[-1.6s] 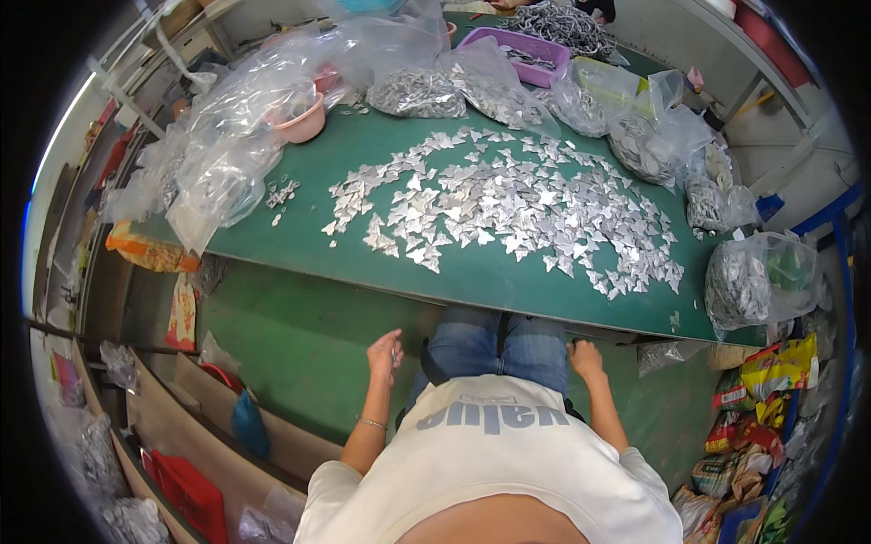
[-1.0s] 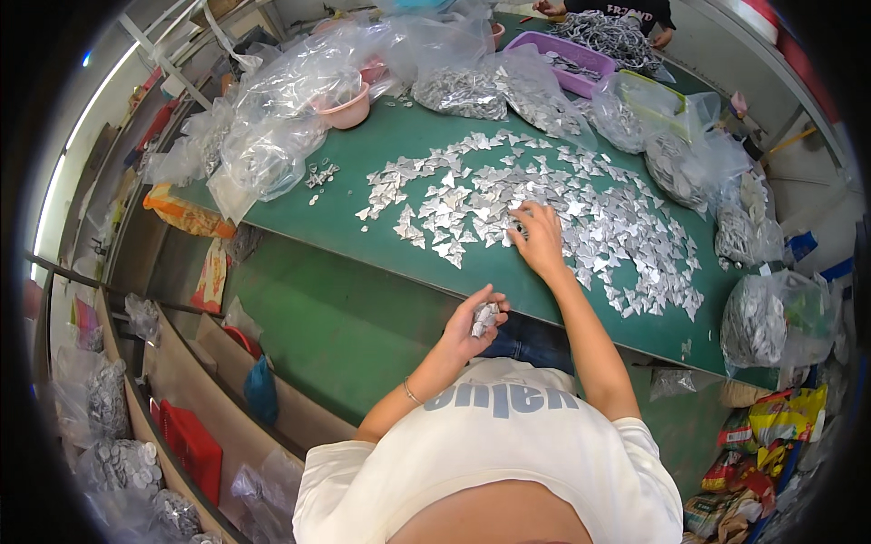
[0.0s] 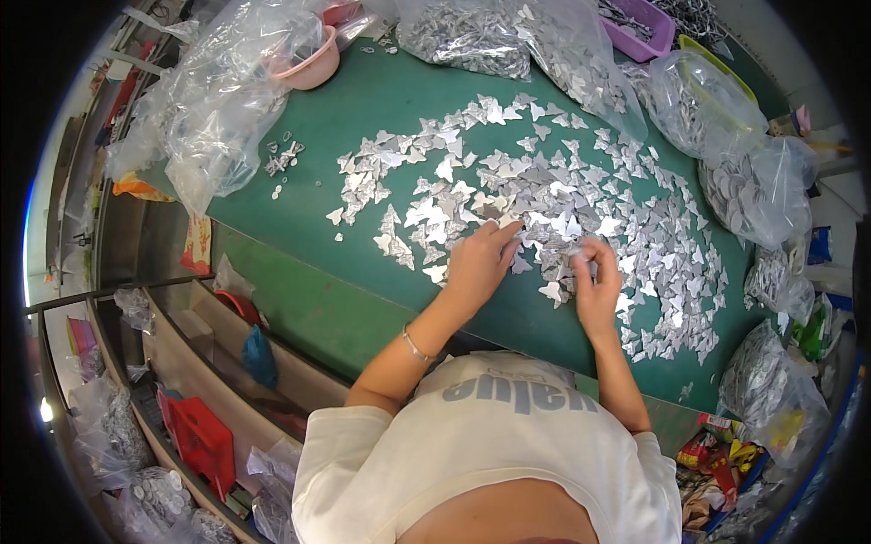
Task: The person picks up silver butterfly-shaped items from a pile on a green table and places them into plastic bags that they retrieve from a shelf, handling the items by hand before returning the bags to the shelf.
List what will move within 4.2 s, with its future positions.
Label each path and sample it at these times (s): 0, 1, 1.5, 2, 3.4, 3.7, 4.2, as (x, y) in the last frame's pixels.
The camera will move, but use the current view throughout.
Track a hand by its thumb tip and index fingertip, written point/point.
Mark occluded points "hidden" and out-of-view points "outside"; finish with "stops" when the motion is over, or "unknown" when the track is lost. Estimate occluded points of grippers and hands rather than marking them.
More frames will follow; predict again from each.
left hand: (512, 243)/(517, 228) (478, 248)/(479, 236) (472, 205)/(471, 194) (477, 212)/(473, 207) (435, 189)/(428, 181) (439, 184)/(429, 177) (420, 187)/(442, 198)
right hand: (578, 256)/(580, 245) (512, 219)/(518, 213) (514, 225)/(519, 222) (593, 192)/(579, 204) (505, 170)/(502, 173) (471, 160)/(484, 153) (488, 149)/(491, 156)

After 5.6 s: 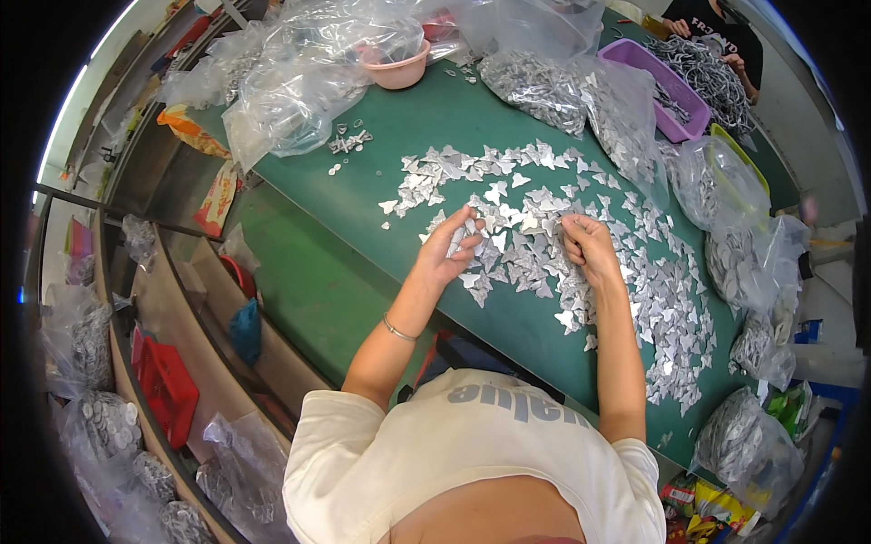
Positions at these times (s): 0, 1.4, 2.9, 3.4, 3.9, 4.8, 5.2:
first handful of silver pieces: (460, 241) (511, 275) hidden hidden hidden hidden hidden
round silver disc: hidden hidden hidden hidden hidden (625, 264) (566, 294)
pile of silver butterfly pieces: (565, 248) (565, 248) (565, 248) (580, 251) (597, 264) (592, 271) (499, 233)
left hand: (463, 208)/(471, 217) (497, 246)/(518, 241) (253, 91)/(259, 86) (500, 292)/(519, 255) (535, 280)/(559, 266) (554, 310)/(568, 290) (544, 305)/(551, 286)
right hand: (563, 220)/(558, 224) (517, 250)/(506, 253) (466, 320)/(467, 293) (516, 296)/(527, 275) (556, 321)/(573, 294) (623, 264)/(624, 257) (581, 294)/(576, 290)

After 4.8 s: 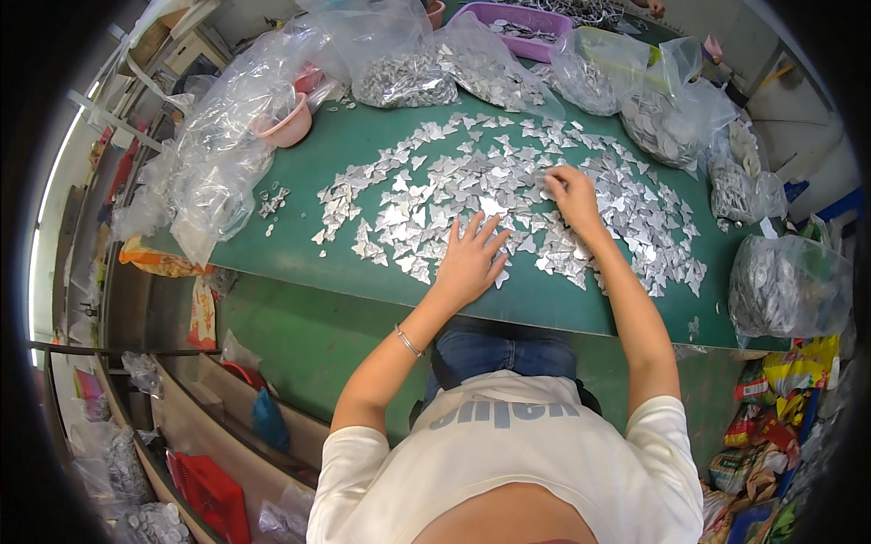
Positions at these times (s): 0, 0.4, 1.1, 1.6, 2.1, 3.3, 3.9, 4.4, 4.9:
round silver disc: (550, 181) (503, 234) (198, 461) hidden hidden hidden hidden hidden hidden
pile of silver butterfly pieces: (517, 201) (411, 210) (411, 210) (411, 210) (411, 210) (411, 210) (411, 210) (411, 210) (503, 200)
left hand: (504, 256)/(506, 231) (488, 255)/(486, 234) (196, 464)/(202, 454) unknown
right hand: (548, 181)/(546, 175) (516, 225)/(512, 226) (441, 283)/(435, 266) (444, 283)/(448, 259) (449, 281)/(454, 255) (454, 282)/(454, 259) (452, 283)/(452, 262) (523, 259)/(520, 237) (498, 244)/(501, 212)

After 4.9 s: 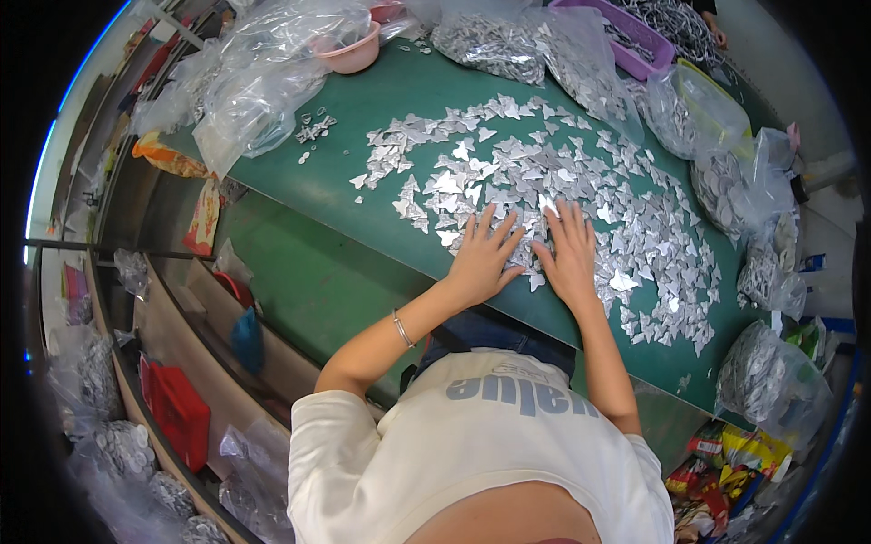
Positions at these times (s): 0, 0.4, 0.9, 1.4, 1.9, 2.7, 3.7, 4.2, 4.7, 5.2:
second handful of silver pieces: hidden hidden hidden (500, 271) hidden hidden hidden hidden (583, 282) (551, 257)
pile of silver butterfly pieces: (551, 201) (547, 207) (547, 207) (547, 207) (547, 207) (557, 226) (546, 234) (538, 229) stops
left hand: (519, 268)/(524, 232) (496, 291)/(530, 275) (502, 252)/(512, 240) (499, 249)/(517, 251) (537, 247)/(548, 249) (577, 243)/(609, 237) (521, 257)/(546, 242) (539, 242)/(556, 234) (596, 261)/(604, 278) (567, 240)/(576, 235)
right hand: (539, 248)/(552, 218) (567, 256)/(571, 238) (559, 242)/(565, 229) (549, 188)/(552, 177) (594, 255)/(609, 241) (629, 285)/(656, 269) (560, 303)/(582, 271) (701, 338)/(706, 335) (646, 252)/(649, 242) (627, 200)/(632, 191)

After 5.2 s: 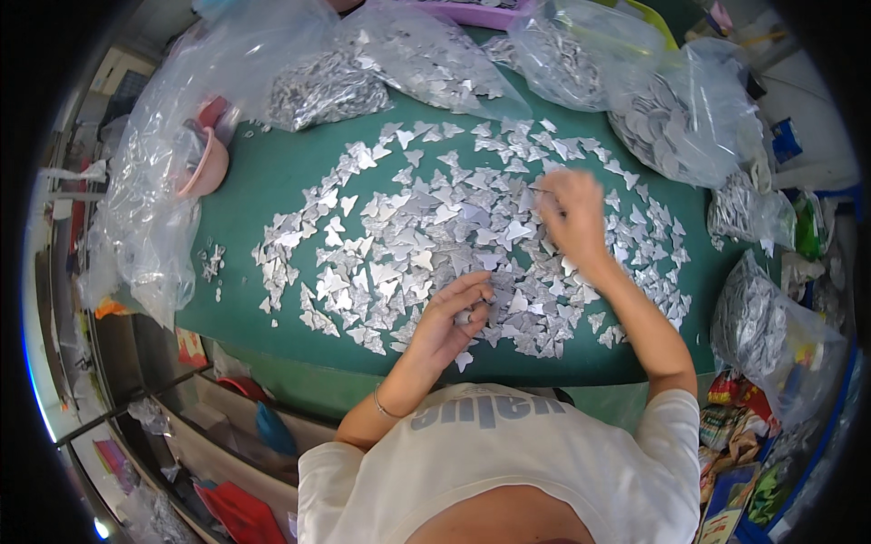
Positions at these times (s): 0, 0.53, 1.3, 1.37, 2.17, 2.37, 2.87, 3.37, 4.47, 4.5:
second handful of silver pieces: (464, 316) (466, 294) (453, 300) (446, 293) (376, 290) (285, 308) hidden hidden hidden hidden
small crumpled clear bag with a few pieces: (161, 261) (161, 261) (161, 261) (161, 261) (161, 261) (161, 261) (161, 261) (209, 243) (189, 262) (189, 262)
left hand: (476, 290)/(488, 275) (463, 261)/(488, 250) (445, 265)/(462, 256) (443, 264)/(459, 255) (357, 267)/(366, 254) (267, 298)/(267, 291) (120, 282)/(132, 267) (195, 231)/(199, 234) (318, 296)/(285, 289) (318, 294)/(286, 288)
right hand: (541, 200)/(544, 184) (520, 185)/(520, 175) (488, 111)/(470, 106) (489, 110)/(471, 105) (380, 274)/(369, 267) (384, 319)/(363, 303) (398, 344)/(378, 315) (399, 346)/(379, 314) (440, 287)/(435, 277) (445, 284)/(440, 273)

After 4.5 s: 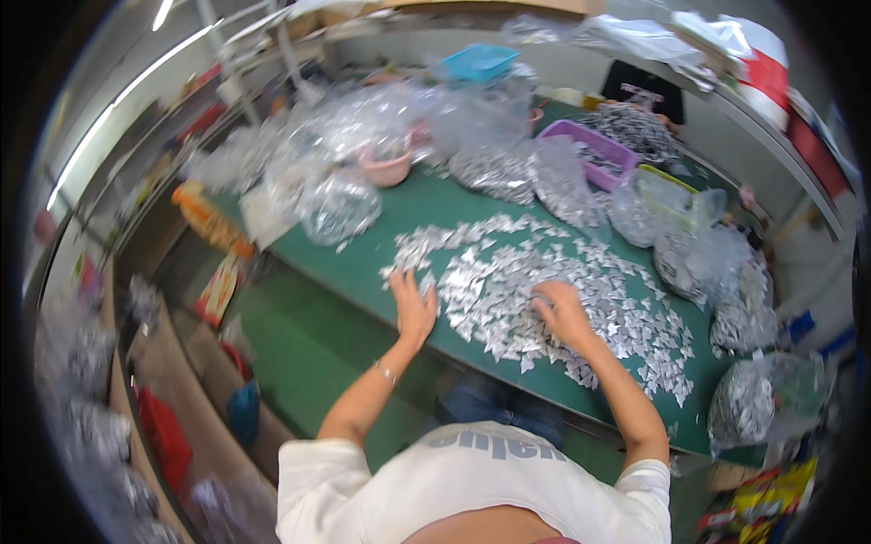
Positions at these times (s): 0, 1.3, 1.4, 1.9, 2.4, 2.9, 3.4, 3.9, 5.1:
stack of empty clear plastic bags: (370, 120) (370, 120) (370, 120) (370, 120) (370, 120) (370, 120) (370, 120) (374, 114) (392, 116)
left hand: (430, 289)/(412, 270) (285, 203)/(286, 210) (278, 179)/(281, 185) (272, 179)/(278, 189) (245, 148)/(246, 156) (224, 144)/(230, 153) (221, 159)/(229, 165) (235, 183)/(219, 183) (278, 354)/(265, 347)
right hand: (538, 303)/(538, 294) (365, 226)/(362, 224) (335, 202)/(337, 197) (309, 160)/(317, 166) (325, 120)/(329, 126) (314, 108)/(311, 120) (305, 127)/(311, 127) (393, 144)/(394, 138) (430, 126)/(439, 127)

